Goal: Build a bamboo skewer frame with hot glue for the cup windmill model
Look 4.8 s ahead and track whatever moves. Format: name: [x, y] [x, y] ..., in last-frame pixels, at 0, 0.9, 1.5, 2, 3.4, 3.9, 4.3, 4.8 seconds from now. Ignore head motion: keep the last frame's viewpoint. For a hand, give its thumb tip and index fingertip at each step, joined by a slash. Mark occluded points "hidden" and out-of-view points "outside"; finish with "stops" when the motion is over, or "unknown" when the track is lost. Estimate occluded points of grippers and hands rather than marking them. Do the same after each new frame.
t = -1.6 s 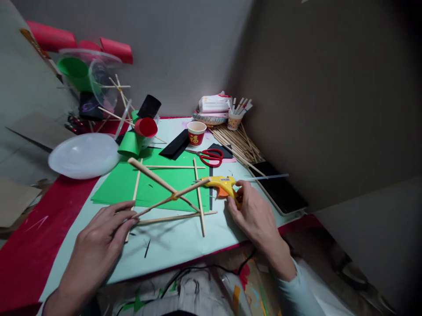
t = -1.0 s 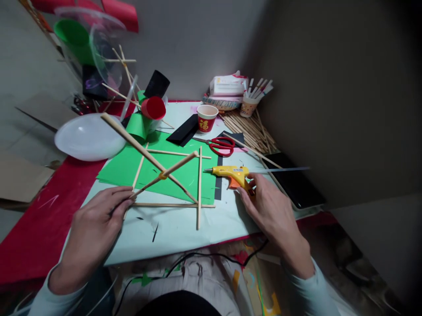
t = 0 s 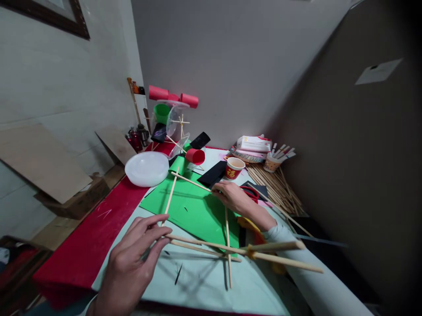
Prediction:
bamboo skewer frame: [211, 235] [208, 201] [229, 213] [228, 204] [226, 211] [229, 203] [232, 203] [235, 208]
left hand: [163, 235]/[172, 232] [173, 219]/[167, 215] [186, 212]/[183, 208] [175, 227]/[179, 218] [197, 250]/[225, 244] [208, 246]/[223, 243] [226, 240]/[233, 243] [227, 243]/[234, 246]
right hand: [215, 192]/[213, 196] [216, 187]/[212, 189] [243, 219]/[237, 210] [260, 194]/[250, 188] [254, 204]/[246, 200] [263, 195]/[254, 193] [263, 194]/[255, 192] [264, 198]/[256, 195]

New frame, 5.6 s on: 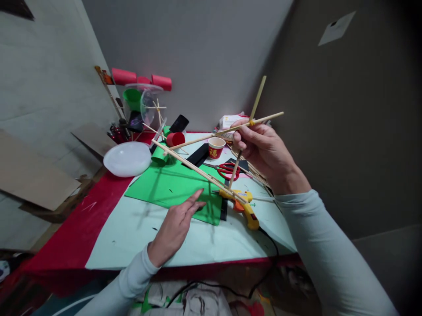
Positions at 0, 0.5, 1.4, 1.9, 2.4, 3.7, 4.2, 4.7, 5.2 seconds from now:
bamboo skewer frame: [210, 149] [218, 135] [248, 107] [290, 68] [307, 52] [310, 35] [180, 142] [115, 213] [125, 207]
small green paper piece: [173, 187] [173, 187] [173, 185] [175, 182] [175, 182] [181, 182] [171, 190] stops
left hand: [199, 205]/[205, 194] [195, 202]/[203, 193] [188, 198]/[194, 199] [187, 196]/[192, 196] [185, 210]/[189, 208] [186, 182]/[183, 182] [127, 180]/[135, 171] [104, 192]/[112, 178] [121, 220]/[113, 190]
right hand: [239, 128]/[236, 128] [250, 100]/[246, 104] [280, 39]/[279, 35] outside outside unknown

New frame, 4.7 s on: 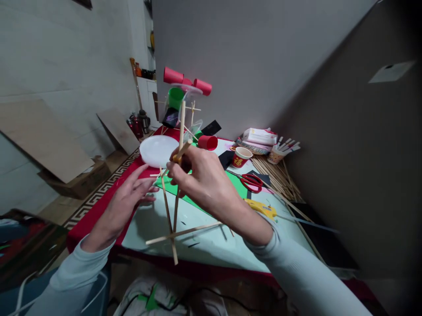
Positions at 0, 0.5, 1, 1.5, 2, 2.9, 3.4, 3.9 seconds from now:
bamboo skewer frame: [179, 200] [172, 196] [191, 199] [179, 201] [181, 200] [192, 179] [190, 177] [193, 179]
left hand: [152, 178]/[151, 166] [168, 208]/[158, 178] [186, 217]/[186, 195] [171, 221]/[174, 209] unknown
right hand: [173, 165]/[174, 171] [175, 186]/[168, 176] [209, 188]/[208, 188] [212, 190]/[202, 186] [236, 219]/[227, 219] [199, 230]/[192, 233] [221, 219]/[219, 222] [281, 231]/[279, 225]

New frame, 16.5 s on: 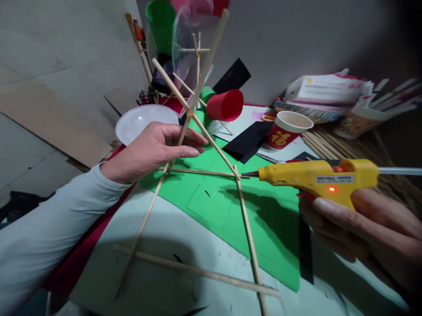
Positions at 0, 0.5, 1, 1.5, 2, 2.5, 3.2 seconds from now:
bamboo skewer frame: [193, 176] [189, 171] [197, 175] [209, 183] [213, 197] stops
yellow hot glue gun: hidden [292, 186] [276, 184] [262, 193] [246, 191] [243, 194] [241, 192]
left hand: [201, 152]/[208, 146] [179, 160]/[185, 159] [171, 166]/[175, 173] [183, 175]/[185, 185] [190, 181]/[185, 186] [192, 182]/[188, 186] [194, 181]/[190, 184]

